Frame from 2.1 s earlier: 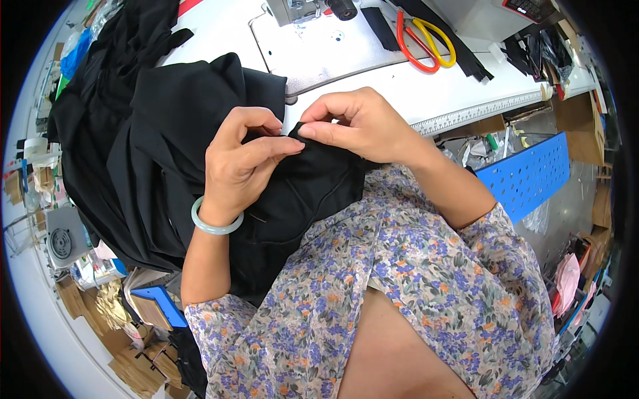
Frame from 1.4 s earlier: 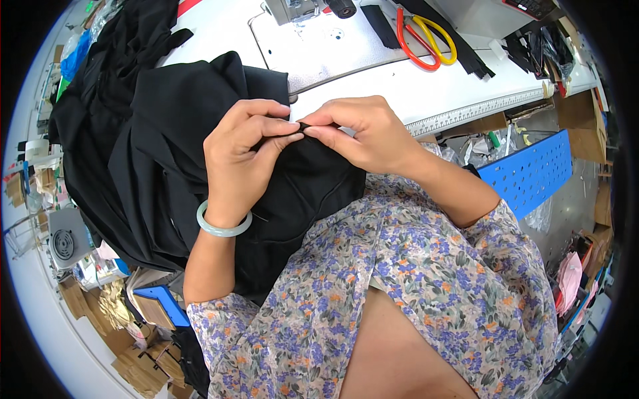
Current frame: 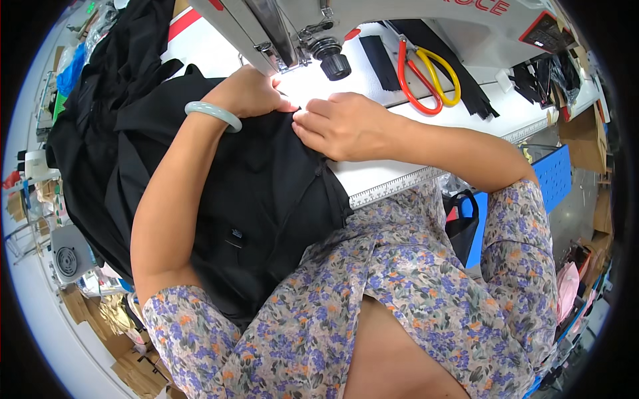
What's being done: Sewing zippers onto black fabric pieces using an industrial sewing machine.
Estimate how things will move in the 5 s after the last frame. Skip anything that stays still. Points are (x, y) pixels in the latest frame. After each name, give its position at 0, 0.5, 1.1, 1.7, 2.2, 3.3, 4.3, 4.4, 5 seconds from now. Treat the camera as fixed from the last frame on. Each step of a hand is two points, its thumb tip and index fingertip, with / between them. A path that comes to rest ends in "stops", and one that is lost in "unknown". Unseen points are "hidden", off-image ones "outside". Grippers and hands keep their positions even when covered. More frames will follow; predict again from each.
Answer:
black garment: (235, 190) (241, 166) (221, 167) (225, 167) (219, 153) (172, 220) (245, 384) outside (215, 376)
left hand: (289, 108)/(266, 97) (269, 93)/(253, 70) (286, 106)/(288, 98) (287, 90)/(286, 86) (287, 87)/(273, 91) (259, 97)/(255, 86) outside outside (222, 278)/(215, 277)
right hand: (323, 135)/(304, 123) (325, 138)/(307, 126) (329, 124)/(307, 112) (326, 110)/(324, 104) (325, 105)/(312, 98) (316, 118)/(295, 103) (263, 333)/(250, 344) (207, 306)/(192, 319) (248, 248)/(233, 242)

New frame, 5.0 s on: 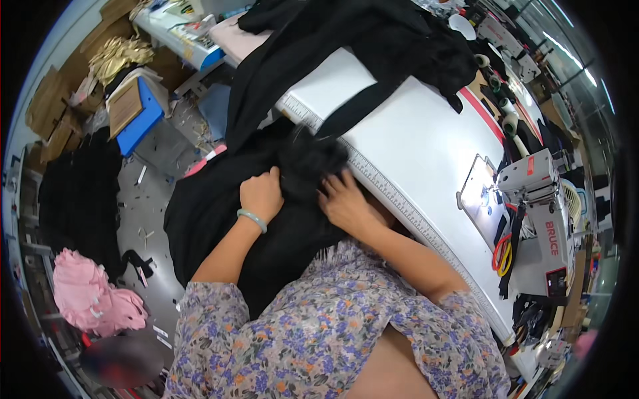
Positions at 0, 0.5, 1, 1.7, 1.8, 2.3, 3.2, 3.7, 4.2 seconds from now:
black garment: (255, 224) (394, 293) stops
black garment: (334, 45) (361, 36) (377, 87) (347, 137) (375, 159) (353, 151) (371, 131) (372, 131) (364, 158)
left hand: (279, 182)/(275, 174) (314, 75)/(302, 48) (334, 249)/(326, 205) (388, 170)/(381, 167) (403, 244)/(396, 234) (317, 171)/(342, 166) (349, 142)/(342, 115) (296, 162)/(304, 144) (272, 177)/(277, 172)
right hand: (324, 200)/(322, 184) (324, 177)/(325, 171) (424, 179)/(392, 162) (402, 222)/(394, 209) (433, 207)/(431, 192) (449, 138)/(451, 133) (479, 58)/(475, 53) (402, 180)/(400, 170) (468, 88)/(468, 78)

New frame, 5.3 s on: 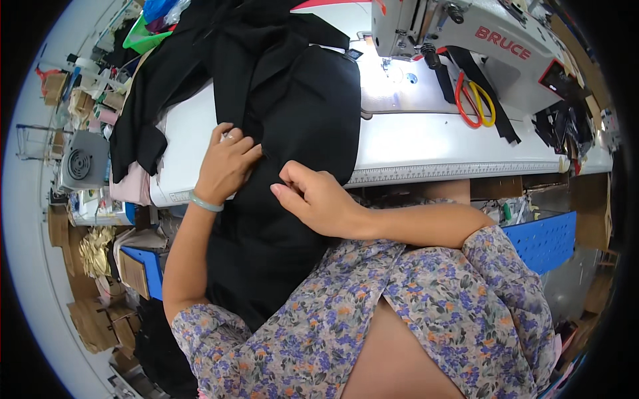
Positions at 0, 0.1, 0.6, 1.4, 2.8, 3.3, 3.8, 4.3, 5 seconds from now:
black garment: (285, 160) (295, 142) (203, 99) (336, 118) (358, 101) (351, 84) (348, 86) (346, 85) (338, 104)
left hand: (248, 156)/(259, 143) (255, 140)/(265, 128) (76, 80)/(78, 70) (341, 92)/(347, 87) (352, 72)/(344, 62) (364, 57)/(375, 48) (363, 53)/(368, 55) (367, 52)/(368, 51) (348, 47)/(346, 36)
right hand: (277, 187)/(292, 188) (273, 191)/(286, 188) (138, 149)/(153, 130) (386, 138)/(372, 121) (395, 136)/(389, 124) (400, 122)/(391, 109) (399, 115)/(390, 104) (399, 120)/(389, 107) (395, 108)/(390, 100)

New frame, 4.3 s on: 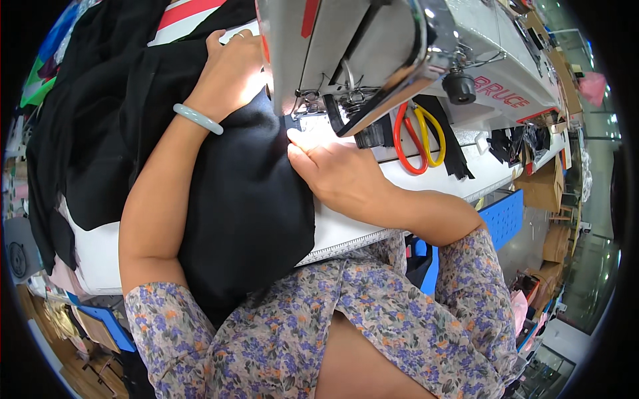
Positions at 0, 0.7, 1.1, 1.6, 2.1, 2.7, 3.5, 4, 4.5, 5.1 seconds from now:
black garment: (220, 180) (216, 197) (209, 278) (218, 300) (222, 310) (202, 293) (250, 271) (269, 239) (248, 250) (248, 250)
long black zipper: hidden hidden hidden hidden hidden hidden hidden hidden (433, 108) (446, 103)
left hand: (266, 72)/(267, 69) (242, 63)/(237, 49) (224, 215)/(229, 221) (214, 282)/(189, 261) (174, 188)/(202, 160) (105, 266)/(92, 243) (291, 146)/(277, 135) (266, 106)/(265, 99) (321, 217)/(326, 210) (399, 235)/(399, 228)
right hand: (312, 170)/(298, 152) (306, 154)/(298, 144) (308, 281)/(296, 272) (267, 191)/(255, 169) (278, 276)/(259, 271) (312, 256)/(291, 249) (311, 313)/(333, 302) (338, 273)/(341, 264) (440, 139)/(443, 135) (454, 128)/(456, 129)

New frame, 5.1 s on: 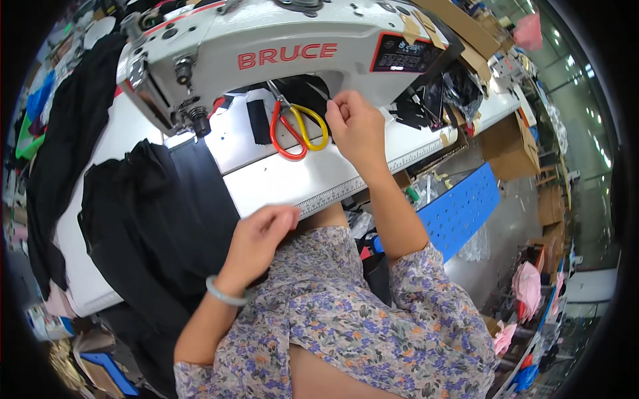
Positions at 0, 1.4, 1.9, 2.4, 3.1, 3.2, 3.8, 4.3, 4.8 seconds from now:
long black zipper: (315, 92) (259, 215) (159, 257) (170, 264) (182, 270) (181, 271) (185, 274) (185, 276) (191, 284)
long black zipper: hidden hidden hidden (320, 104) (327, 92) (326, 91) (332, 93) (335, 100) (336, 111)
left hand: (288, 212)/(297, 210) (259, 230)/(236, 181) (47, 203)/(58, 180) unknown
right hand: (330, 109)/(335, 110) (261, 209)/(253, 201) (271, 273)/(262, 270) (337, 122)/(341, 113) (353, 102)/(356, 98) (351, 102)/(355, 97) (354, 101)/(359, 102) (357, 108)/(360, 100) (365, 117)/(377, 103)

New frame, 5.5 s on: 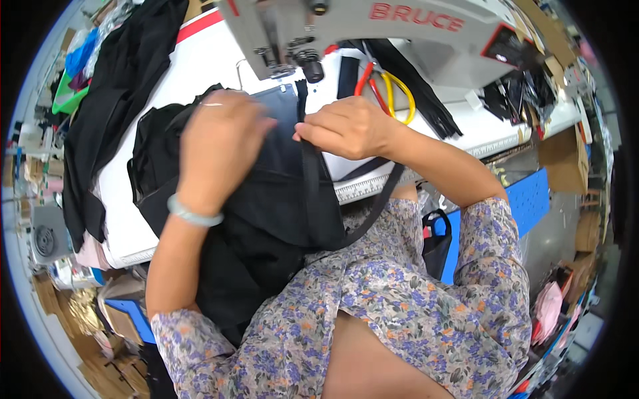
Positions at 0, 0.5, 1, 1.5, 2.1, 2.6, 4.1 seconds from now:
black garment: (245, 204) (230, 189) (229, 191) (224, 190) (240, 196) stops
long black zipper: (315, 199) (314, 183) (302, 181) (295, 181) (305, 178) (306, 181) (305, 172)
left hand: (254, 116)/(251, 106) (298, 178)/(291, 129) (299, 173)/(293, 123) (281, 167)/(279, 132) (271, 125)/(274, 116) (267, 130)/(280, 118) (269, 113)/(277, 107)
right hand: (311, 139)/(303, 129) (306, 144)/(307, 136) (321, 135)/(307, 125) (316, 134)/(299, 126) (318, 126)/(303, 121) (316, 133)/(302, 123) (317, 121)/(298, 113)

